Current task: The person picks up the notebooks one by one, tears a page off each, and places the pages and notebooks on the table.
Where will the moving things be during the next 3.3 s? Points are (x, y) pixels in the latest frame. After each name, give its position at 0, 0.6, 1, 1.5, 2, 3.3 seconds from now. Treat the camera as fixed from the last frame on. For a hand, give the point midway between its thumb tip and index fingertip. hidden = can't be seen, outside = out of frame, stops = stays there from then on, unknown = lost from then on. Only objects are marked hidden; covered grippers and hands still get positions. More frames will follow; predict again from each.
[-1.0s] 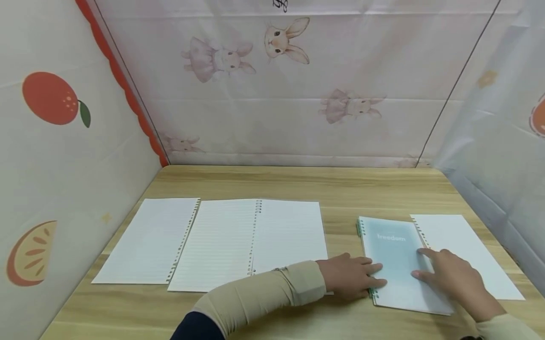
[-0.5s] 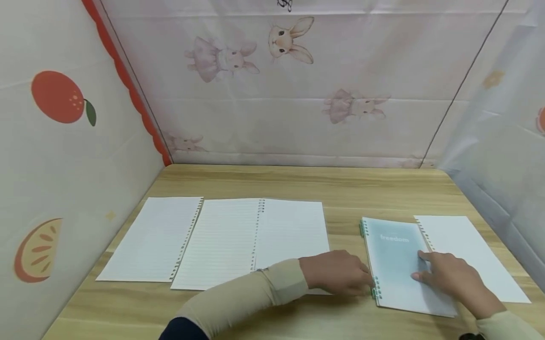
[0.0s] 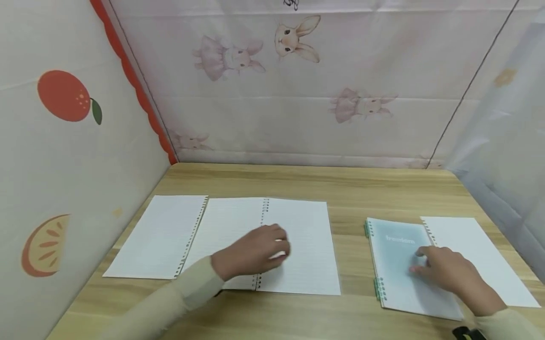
spiral notebook with white lined pages: (261, 244) (261, 244) (261, 244) (260, 245) (264, 245) (293, 234)
left hand: (283, 256) (201, 279) (198, 274) (199, 275) (189, 252) (273, 254)
right hand: (407, 263) (336, 261) (316, 267) (300, 269) (301, 280) (313, 218)

